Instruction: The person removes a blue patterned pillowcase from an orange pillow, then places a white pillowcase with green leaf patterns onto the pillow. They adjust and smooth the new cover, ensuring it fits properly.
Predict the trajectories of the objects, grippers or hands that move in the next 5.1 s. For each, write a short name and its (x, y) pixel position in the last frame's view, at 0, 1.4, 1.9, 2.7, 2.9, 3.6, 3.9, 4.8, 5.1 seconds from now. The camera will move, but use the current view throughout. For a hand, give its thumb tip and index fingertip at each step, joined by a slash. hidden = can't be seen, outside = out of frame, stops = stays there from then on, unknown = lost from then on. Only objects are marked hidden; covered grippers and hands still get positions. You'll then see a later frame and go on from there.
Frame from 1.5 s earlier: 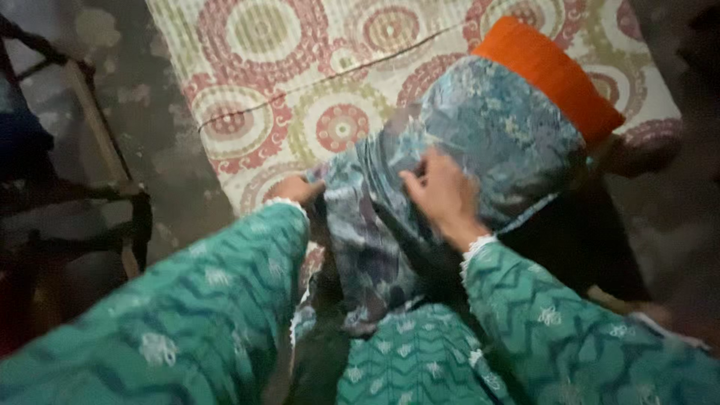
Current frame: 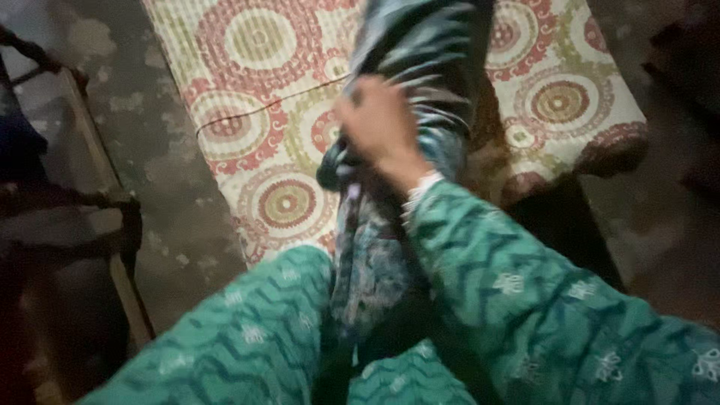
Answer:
blue patterned pillowcase: (399, 152) (359, 173) (377, 161) (312, 202) (308, 242) (244, 307) (259, 244) (298, 212) (297, 189)
orange striped pillow: (416, 73) (341, 84) (366, 76) (276, 146) (264, 202) (138, 261) (177, 178) (245, 132) (247, 114)
left hand: (328, 198)/(341, 217) (300, 219)/(285, 210) (300, 214)/(302, 220) (249, 293)/(252, 267) (243, 312)/(261, 307) (153, 355)/(148, 337) (160, 268)/(175, 257) (215, 305)/(231, 269) (189, 250)/(214, 245)
right hand: (337, 96)/(353, 94) (440, 187)/(441, 166) (459, 186)/(452, 192) (428, 193)/(425, 196) (440, 226)/(431, 229) (441, 340)/(427, 312) (389, 246)/(383, 249) (425, 229)/(428, 233) (441, 202)/(429, 214)

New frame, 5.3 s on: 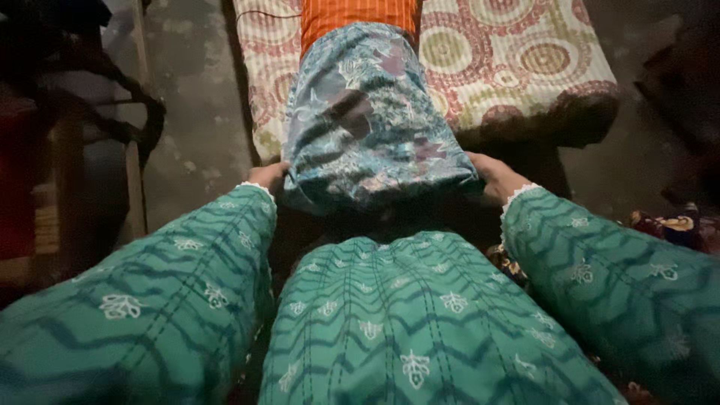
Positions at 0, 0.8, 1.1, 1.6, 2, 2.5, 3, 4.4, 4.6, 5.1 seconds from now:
blue patterned pillowcase: (366, 121) (365, 137) (364, 138) (347, 169) (337, 155) (359, 149) (390, 78) (369, 53) (375, 44) (368, 67)
orange striped pillow: (360, 39) (353, 45) (335, 67) stops
left hand: (285, 164)/(278, 174) (279, 167)/(270, 174) (218, 120)/(236, 122) (227, 151)/(205, 164) (189, 133)/(201, 146) (185, 79)/(182, 82) outside (250, 56)/(255, 66) (256, 9)/(261, 25) (335, 123)/(327, 105)
right hand: (453, 161)/(440, 158) (470, 189)/(460, 141) (499, 101)/(490, 99) (465, 112)/(468, 119) (492, 94)/(490, 101) (525, 37)/(518, 45) outside (485, 42)/(482, 51) outside/(475, 4) (418, 81)/(421, 93)

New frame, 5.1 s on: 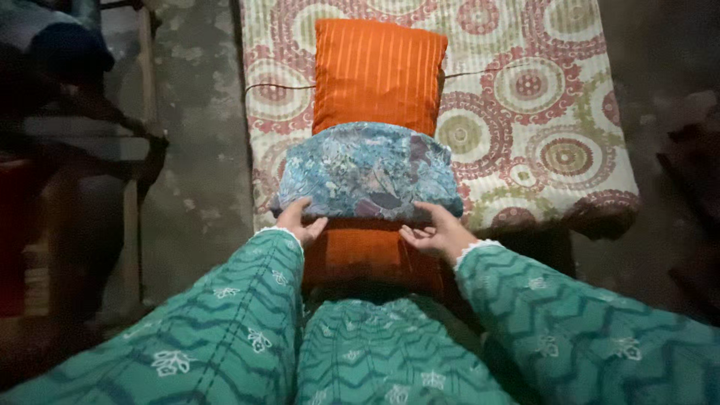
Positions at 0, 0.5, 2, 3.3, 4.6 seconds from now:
blue patterned pillowcase: (367, 174) (347, 149) (13, 123) (122, 200) (122, 200)
white leaf-patterned pillowcase: outside outside outside (227, 49) (494, 145)
left hand: (321, 223)/(317, 200) (275, 163)/(266, 163) (58, 149)/(80, 153) (242, 85)/(245, 92) (457, 101)/(453, 112)
right hand: (416, 209)/(420, 213) (409, 140)/(435, 137) (185, 104)/(183, 105) (261, 44)/(274, 48) (500, 134)/(483, 129)

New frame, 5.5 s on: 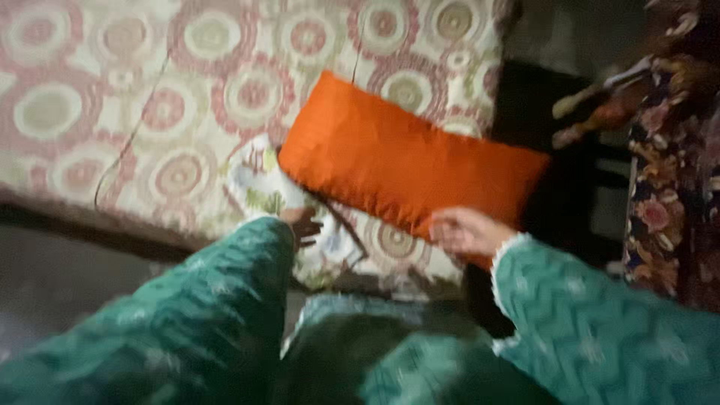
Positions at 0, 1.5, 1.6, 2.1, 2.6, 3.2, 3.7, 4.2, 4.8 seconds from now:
orange striped pillow: (411, 166) (424, 116) (424, 123) (411, 115) (410, 112) (407, 116) (386, 121) (444, 93) (414, 98)
white leaf-patterned pillowcase: (287, 208) (341, 92) stops
left hand: (309, 199)/(313, 206) (416, 174)/(384, 177) (425, 177)/(382, 180) (466, 152)/(438, 174) (407, 171)/(411, 180) (401, 189)/(397, 205) (391, 180)/(390, 191) (460, 152)/(459, 160) (374, 165)/(387, 171)
right hand: (442, 210)/(437, 218) (470, 170)/(474, 195) (469, 179)/(471, 198) (514, 107)/(517, 124) (472, 120)/(482, 125) (433, 146)/(420, 128) (412, 128)/(409, 125) (490, 98)/(485, 90) (411, 146)/(414, 141)

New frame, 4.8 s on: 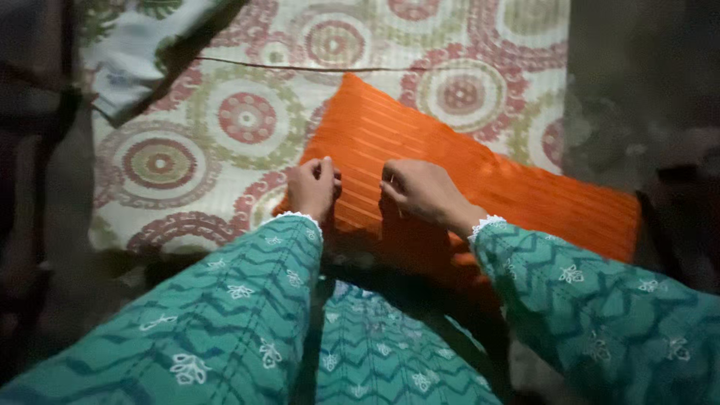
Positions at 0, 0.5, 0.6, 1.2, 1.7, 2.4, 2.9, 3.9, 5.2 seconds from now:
orange striped pillow: (456, 197) (469, 231) stops
white leaf-patterned pillowcase: (152, 39) (152, 39) (152, 39) (162, 24) (200, 86) (190, 122) (166, 104) (182, 115) (231, 152)
left hand: (329, 157)/(337, 175) (261, 170)/(261, 174) (231, 159)/(221, 170) (220, 155)/(172, 187) (257, 206)/(246, 203) (220, 200)/(207, 207) (207, 181)/(200, 189) (271, 199)/(261, 179) (240, 211)/(226, 223)
right hand: (384, 187)/(391, 183) (327, 122)/(328, 128) (314, 93)/(313, 98) (293, 56)/(293, 61) (331, 103)/(336, 105) (345, 58)/(333, 67) (326, 117)/(329, 126) (326, 110)/(324, 108) (360, 91)/(379, 65)

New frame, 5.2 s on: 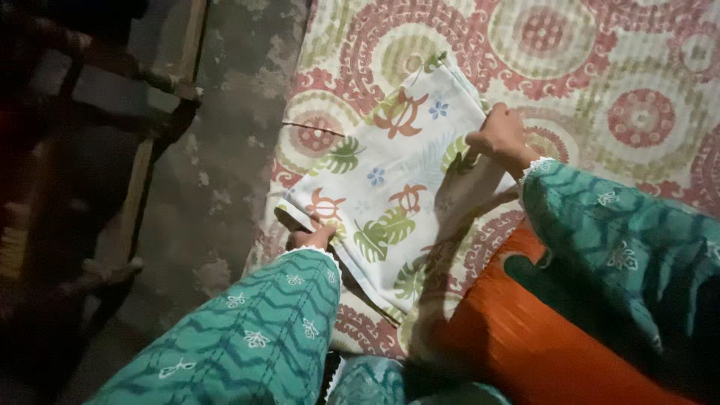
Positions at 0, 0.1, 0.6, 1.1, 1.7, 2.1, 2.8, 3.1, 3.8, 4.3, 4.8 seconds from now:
orange striped pillow: (562, 337) (562, 337) (562, 337) (562, 337) (562, 337) (562, 337) (562, 337) (562, 337) (562, 337) (562, 337) (597, 296)
white leaf-patterned pillowcase: (396, 186) (389, 178) (384, 157) (392, 154) (388, 173) (385, 190) (350, 117) (364, 120) (362, 120) (370, 148) (375, 139)
left hand: (329, 224)/(310, 232) (328, 231)/(315, 239) (358, 240)/(363, 245) (315, 191)/(328, 191) (330, 208)/(342, 213) (314, 220)/(324, 221) (252, 200)/(265, 194) (335, 234)/(337, 234) (333, 190)/(334, 193) (388, 267)/(378, 273) (381, 255)/(373, 253)
right hand: (473, 137)/(497, 115) (490, 125)/(513, 105) (504, 137)/(511, 137) (502, 84)/(489, 88) (477, 107)/(488, 115) (472, 103)/(465, 117) (464, 32)/(442, 48) (491, 102)/(488, 113) (475, 121)/(476, 124) (506, 163)/(518, 155) (436, 271)/(454, 236)

